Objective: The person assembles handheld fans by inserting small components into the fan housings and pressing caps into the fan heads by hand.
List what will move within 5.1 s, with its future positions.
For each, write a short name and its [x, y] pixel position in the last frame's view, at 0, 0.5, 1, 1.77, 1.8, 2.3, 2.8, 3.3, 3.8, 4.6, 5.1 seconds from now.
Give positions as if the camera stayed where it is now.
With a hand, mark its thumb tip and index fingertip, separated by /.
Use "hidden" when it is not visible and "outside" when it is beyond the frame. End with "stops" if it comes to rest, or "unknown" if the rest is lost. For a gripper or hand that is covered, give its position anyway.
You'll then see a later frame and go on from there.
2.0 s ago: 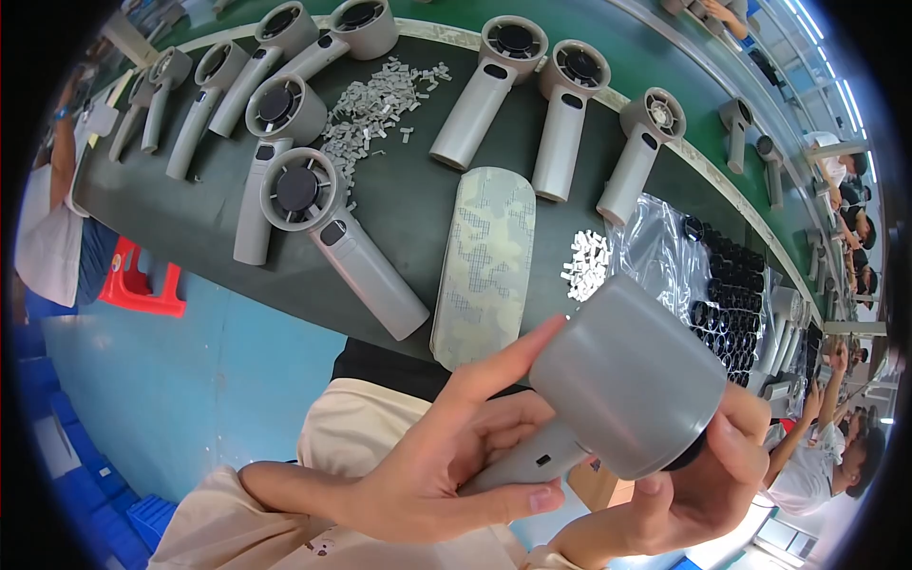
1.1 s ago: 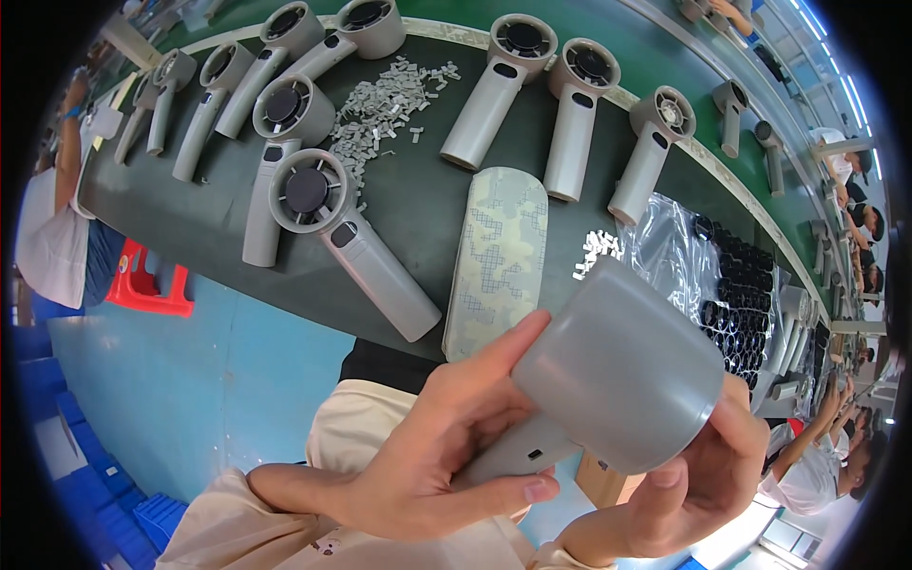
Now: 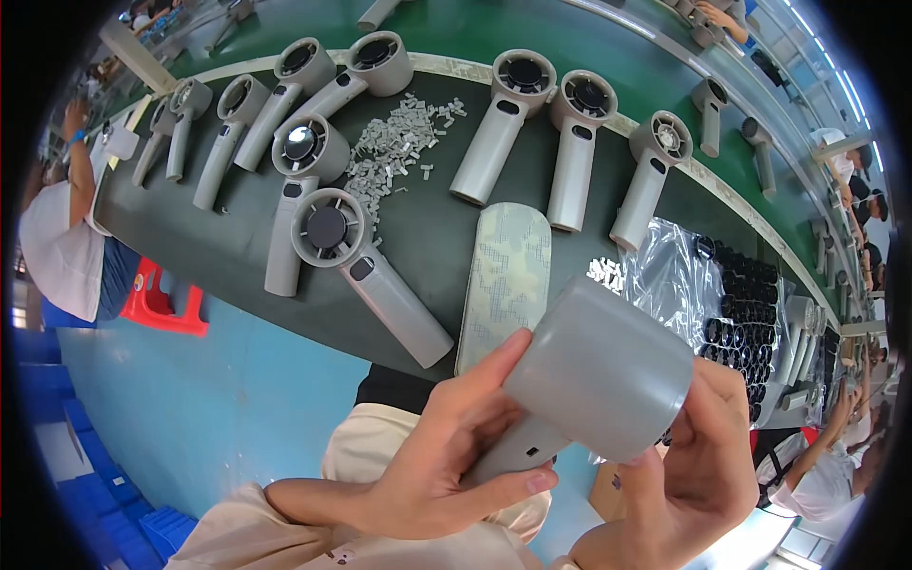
gray handheld fan: [584, 388] [560, 373] [628, 389] [612, 416] [611, 417] [579, 352] [633, 352] [501, 344] [531, 317] [633, 391] [580, 368]
round black cap: hidden hidden [671, 396] [626, 388] [624, 388] [589, 381] [700, 437] [663, 440] [614, 441] [596, 429] [584, 420]
left hand: [539, 487]/[517, 328] [527, 469]/[490, 303] [567, 433]/[557, 232] [603, 532]/[635, 410] [597, 532]/[626, 405] [596, 407]/[602, 290] [635, 493]/[633, 304] [621, 479]/[599, 271] [603, 468]/[572, 299] [631, 524]/[669, 353] [570, 431]/[588, 320]
right hand: [619, 443]/[680, 364] [608, 438]/[667, 350] [697, 423]/[695, 303] [641, 517]/[695, 355] [638, 518]/[693, 359] [610, 421]/[656, 288] [722, 458]/[757, 364] [657, 472]/[681, 368] [634, 477]/[713, 344] [692, 475]/[700, 315] [559, 435]/[665, 292]

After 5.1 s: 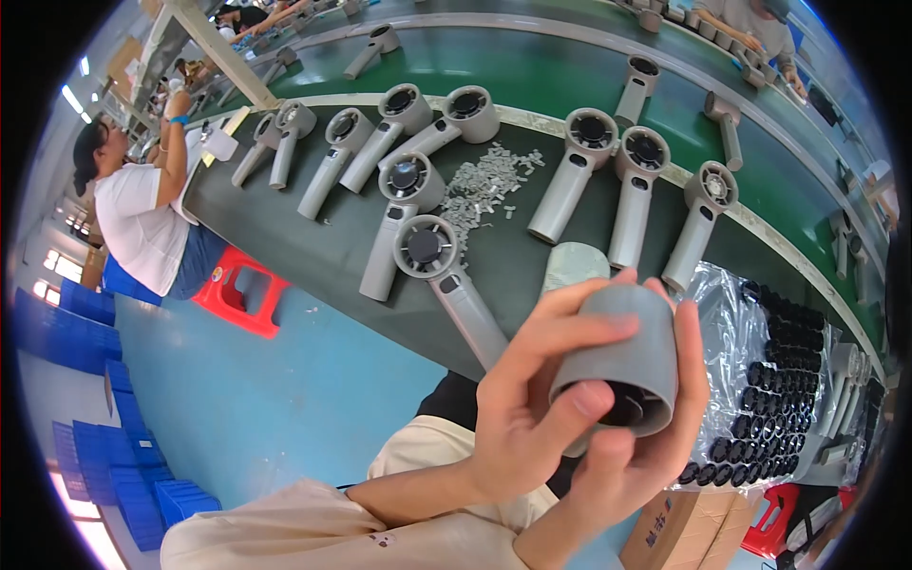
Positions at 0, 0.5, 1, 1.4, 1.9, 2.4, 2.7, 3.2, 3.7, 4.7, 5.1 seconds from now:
gray handheld fan: [616, 363] [590, 291] [694, 382] [697, 390] [667, 284] [615, 281] [650, 317] [747, 120] [708, 123] [608, 80] [608, 80]
round black cap: [616, 406] [528, 337] [601, 431] [605, 425] [611, 417] [617, 409] [708, 269] [758, 93] [704, 95] [596, 52] [596, 52]
gray handheld fan: [725, 125] [725, 125] [725, 125] [725, 125] [725, 125] [725, 125] [725, 125] [725, 125] [725, 125] [387, 289] [447, 321]
left hand: [603, 411]/[623, 326] [541, 375]/[425, 202] [602, 482]/[603, 345] [631, 469]/[593, 383] [591, 444]/[559, 299] [603, 401]/[620, 287] [604, 385]/[616, 300] [469, 390]/[483, 296] [526, 455]/[515, 462] [271, 247]/[325, 201] [323, 240]/[383, 219]
right hand: [594, 411]/[690, 313] [643, 440]/[663, 406] [633, 452]/[686, 342] [621, 457]/[683, 360] [578, 434]/[695, 338] [620, 417]/[694, 325] [681, 424]/[756, 366] [744, 177]/[776, 182] [687, 122]/[718, 139] [412, 310]/[416, 274] [534, 205]/[533, 194]

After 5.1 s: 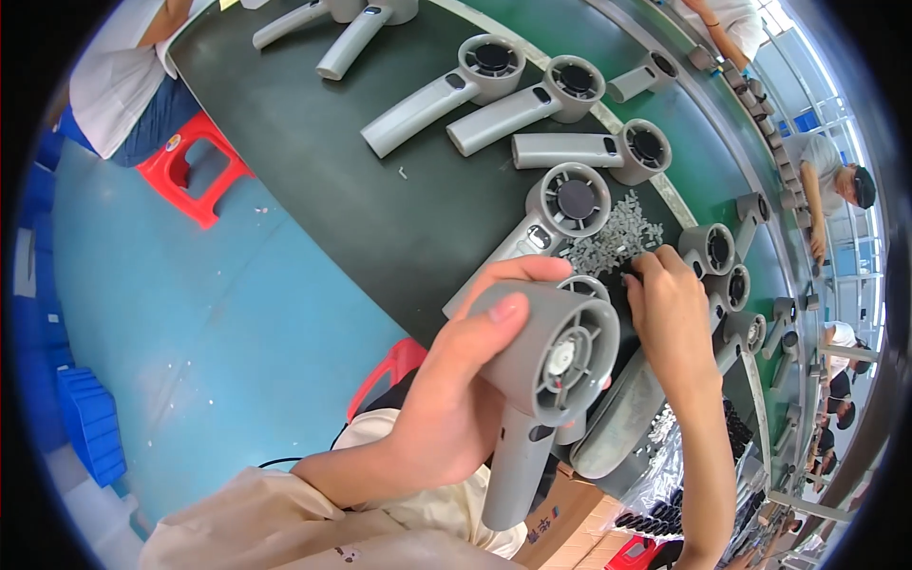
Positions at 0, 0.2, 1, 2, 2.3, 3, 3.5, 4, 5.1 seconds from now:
gray handheld fan: [542, 385] [535, 386] [585, 456] [558, 486] [576, 488] [572, 461] [589, 472] [600, 474] [585, 483]
round black cap: hidden hidden hidden [760, 439] [739, 421] [736, 423] [699, 516] [694, 507] [693, 515]
left hand: [495, 277]/[553, 262] [518, 289]/[556, 273] [661, 428]/[659, 390] [659, 489]/[657, 451] [666, 486]/[663, 456] [668, 437]/[665, 420] [679, 448]/[668, 417] [683, 460]/[668, 411] [672, 468]/[674, 418]
right hand: [638, 282]/[643, 272] [634, 281]/[638, 274] [697, 492]/[711, 481] [623, 526]/[659, 522] [728, 429]/[737, 420] [728, 433]/[738, 432] [664, 545]/[701, 504] [678, 517]/[705, 499] [681, 539]/[706, 494]

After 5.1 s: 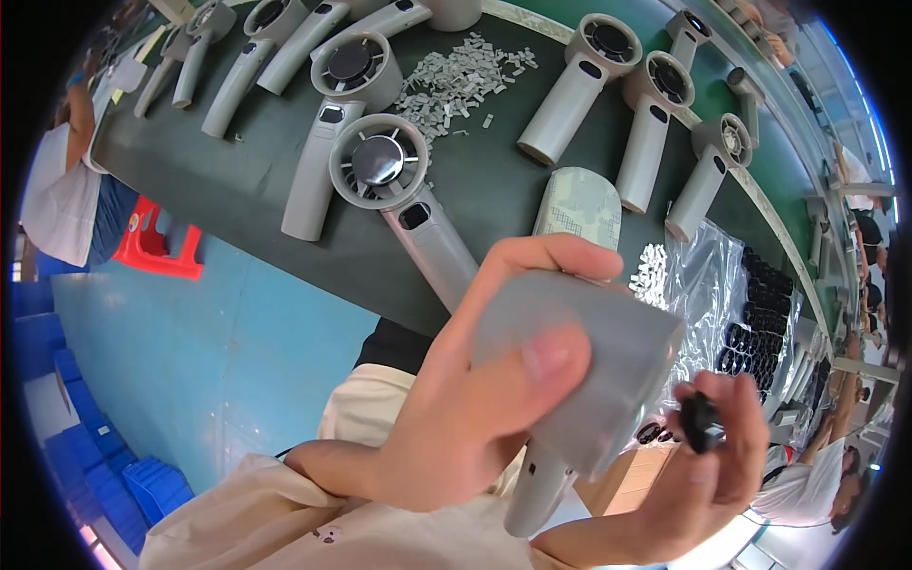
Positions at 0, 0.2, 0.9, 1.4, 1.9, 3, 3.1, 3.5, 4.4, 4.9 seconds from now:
gray handheld fan: [573, 392] [602, 421] [618, 414] [619, 417] [601, 401] [599, 395] [598, 398] [644, 383] [666, 405] [657, 369]
round black cap: [698, 423] [699, 455] [706, 448] hidden hidden hidden [682, 421] [711, 429] [720, 474] [724, 505]
left hand: [562, 327]/[598, 250] [621, 410]/[620, 284] [661, 434]/[620, 297] [659, 483]/[633, 295] [645, 427]/[607, 279] [631, 379]/[612, 284] [612, 335]/[620, 271] [639, 428]/[649, 294] [665, 483]/[701, 446] [668, 447]/[686, 351]
right hand: [696, 466]/[734, 376] [699, 500]/[749, 377] [655, 499]/[731, 400] [639, 506]/[700, 404] [628, 480]/[697, 391] [625, 445]/[687, 339] [645, 459]/[706, 311] [703, 422]/[691, 309] [676, 490]/[731, 385] [638, 445]/[700, 326]

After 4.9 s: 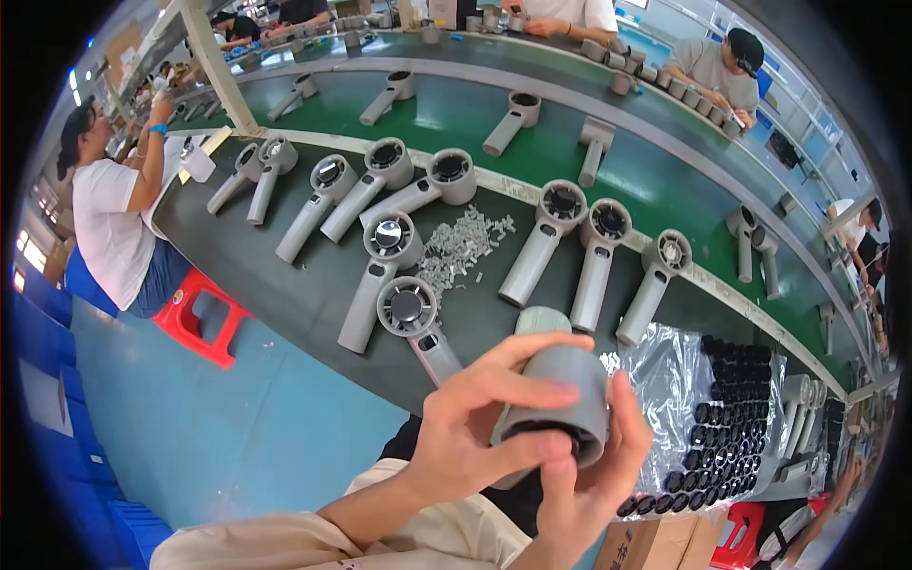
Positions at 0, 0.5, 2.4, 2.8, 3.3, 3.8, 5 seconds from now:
gray handheld fan: [556, 409] [568, 401] [653, 424] [624, 409] [578, 479] [573, 443] [598, 502]
round black cap: [553, 440] [631, 498] [599, 469] hidden hidden hidden [630, 513]
left hand: [560, 448]/[563, 393] [612, 519]/[598, 371] [582, 484]/[618, 400] [588, 474]/[581, 365] [582, 539]/[607, 442] [585, 514]/[606, 418] [519, 537]/[528, 413]
right hand: [554, 459]/[605, 389] [638, 496]/[689, 413] [625, 489]/[664, 375] [610, 464]/[636, 384] [603, 532]/[658, 425] [592, 511]/[642, 377] [543, 508]/[610, 418]

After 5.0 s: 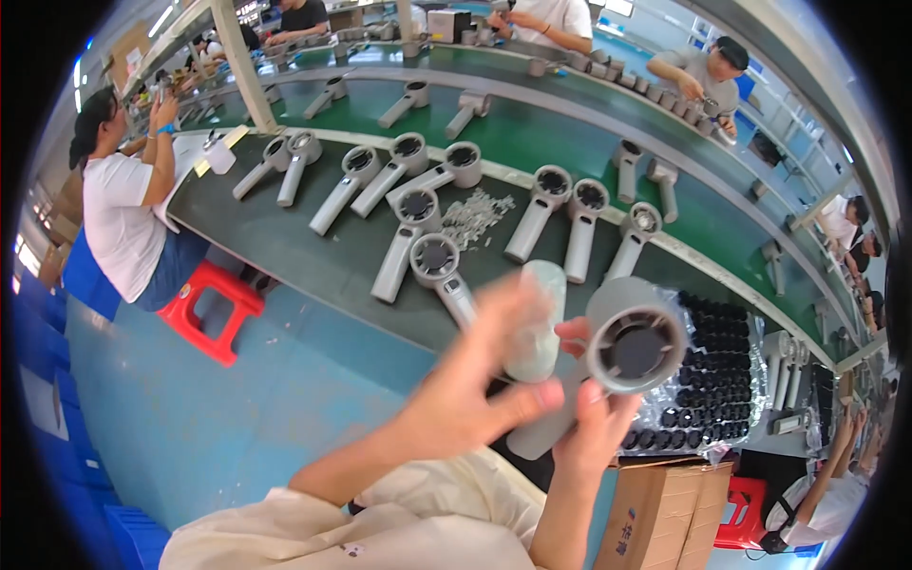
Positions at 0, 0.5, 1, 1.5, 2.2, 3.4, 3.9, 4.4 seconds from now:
gray handheld fan: [610, 363] [619, 337] [618, 305] [666, 352] [525, 82] [450, 89] stops
round black cap: [636, 349] [645, 339] [643, 304] [594, 162] [539, 65] [451, 72] stops
gray handheld fan: [467, 111] [467, 111] [467, 111] [467, 111] [467, 111] [406, 59] [324, 156] [317, 164]
gray handheld fan: [665, 187] [665, 187] [665, 187] [665, 187] [665, 187] [678, 140] [734, 247] [637, 413]
left hand: [556, 387]/[547, 293] [618, 386]/[606, 347] [620, 367]/[612, 335] [633, 394]/[635, 355] [529, 116]/[504, 110] [396, 85]/[385, 72] [331, 176]/[316, 163] [321, 183]/[310, 167]
right hand: [568, 376]/[606, 318] [841, 420]/[850, 371] unknown

